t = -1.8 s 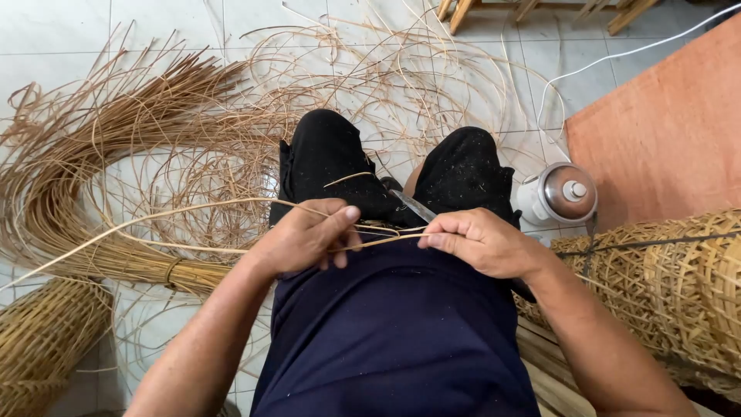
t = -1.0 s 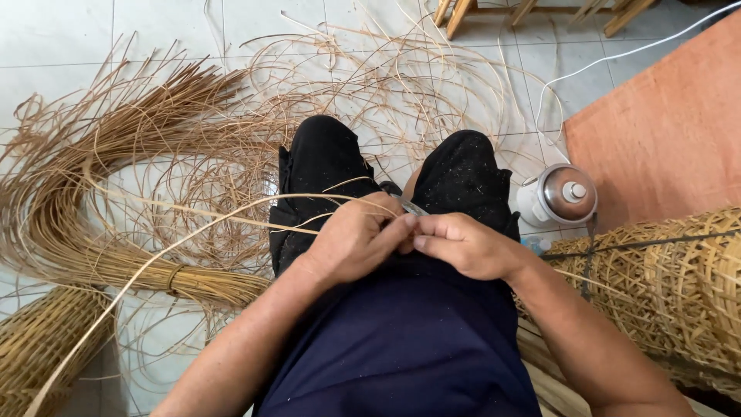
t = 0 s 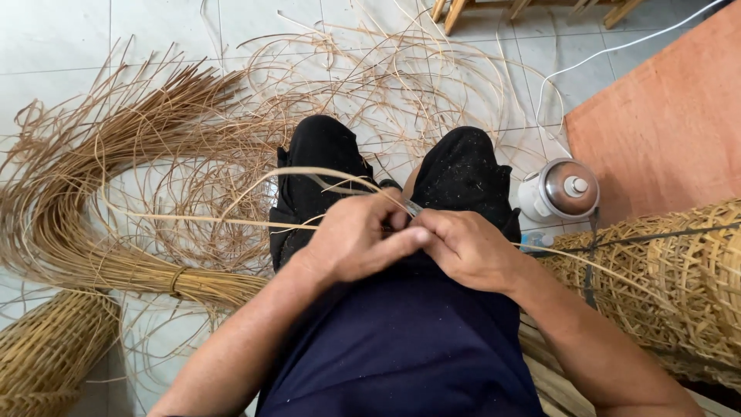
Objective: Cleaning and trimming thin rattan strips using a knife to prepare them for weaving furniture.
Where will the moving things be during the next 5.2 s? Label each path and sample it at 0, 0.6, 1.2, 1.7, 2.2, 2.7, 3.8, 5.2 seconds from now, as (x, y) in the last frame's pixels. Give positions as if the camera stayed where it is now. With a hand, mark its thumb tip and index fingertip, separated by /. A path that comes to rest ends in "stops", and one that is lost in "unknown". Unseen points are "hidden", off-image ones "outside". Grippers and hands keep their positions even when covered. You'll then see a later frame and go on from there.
long thin rattan strip: (299, 226) (388, 237) (301, 234) (387, 240) (390, 239) (419, 229) (465, 160) (449, 169)
knife with black handle: (412, 208) (412, 208) (412, 208) (412, 208) (412, 208) (412, 208) (540, 232) (477, 168)
left hand: (420, 238)/(396, 230) (351, 208)/(350, 233) (417, 238)/(393, 229) (342, 200)/(350, 226) (374, 218)/(361, 214) (403, 230)/(394, 238) (447, 171)/(446, 173) (436, 178)/(433, 185)
right hand: (418, 232)/(422, 247) (453, 236)/(439, 252) (416, 244)/(417, 248) (437, 239)/(428, 254) (418, 243)/(409, 260) (441, 226)/(428, 234) (538, 267)/(517, 250) (485, 194)/(474, 173)

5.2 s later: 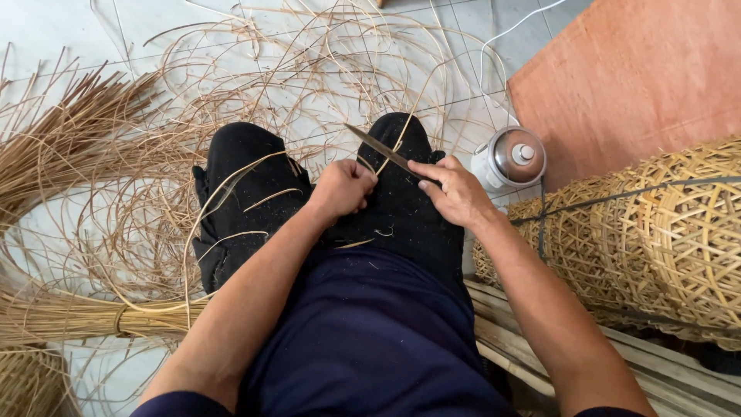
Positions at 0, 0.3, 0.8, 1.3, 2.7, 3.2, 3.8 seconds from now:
long thin rattan strip: (383, 166) (369, 190) (243, 246) (321, 231) (330, 235) (335, 232) (315, 238)
knife with black handle: (405, 164) (408, 162) (438, 149) (406, 258) (397, 283) stops
left hand: (371, 177)/(370, 186) (346, 216)/(346, 218) (190, 303)/(193, 308) (288, 253)/(291, 247) (319, 242)/(322, 233) (322, 251)/(319, 227) (325, 254)/(321, 240)
right hand: (424, 187)/(410, 165) (428, 184)/(414, 163) (445, 177)/(446, 153) (423, 263)/(405, 238) (353, 240)/(329, 249) (354, 236)/(334, 248) (331, 244)/(315, 263)

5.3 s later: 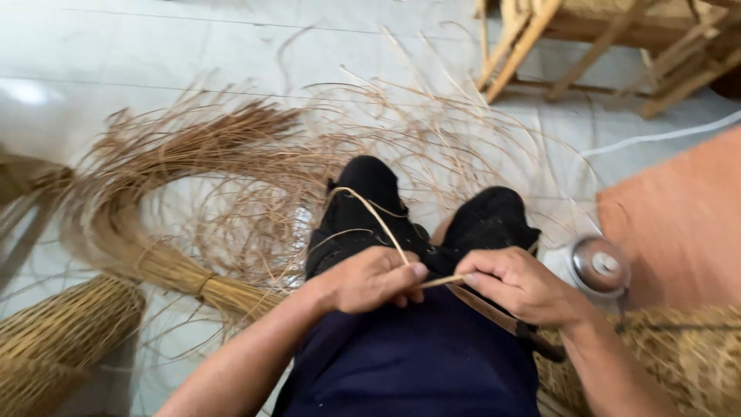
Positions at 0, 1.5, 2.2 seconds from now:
long thin rattan strip: (438, 281) (390, 237) (404, 230)
left hand: (421, 270)/(413, 296) (341, 196)/(321, 245) (367, 240)/(368, 243)
right hand: (470, 273)/(464, 294) (448, 235)/(446, 242) (455, 225)/(454, 236)

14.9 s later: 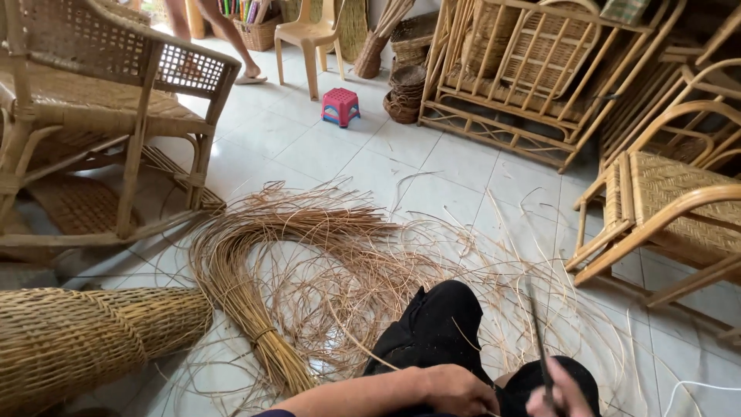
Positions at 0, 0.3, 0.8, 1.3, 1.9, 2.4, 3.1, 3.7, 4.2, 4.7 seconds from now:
long thin rattan strip: (373, 356) (370, 358) (368, 363) (551, 380) (553, 388) (558, 380) (523, 393) (520, 396) (520, 398) (509, 359)
knife with black handle: (541, 347) (431, 363) (462, 328) outside outside (555, 402) (557, 404) (560, 406) (554, 382) outside
left hand: (481, 412)/(492, 415) (479, 408)/(490, 411) (479, 407)/(490, 407) (524, 378)/(532, 380) (530, 387)/(531, 392) (529, 387)/(526, 394) (500, 393)/(499, 400) (495, 400)/(496, 398) (488, 403)/(490, 402) (467, 358)/(480, 364)
right hand: (531, 406)/(545, 355) (435, 395)/(401, 346) (472, 371)/(446, 323) outside outside outside outside outside/(569, 384) (563, 405)/(555, 379) outside

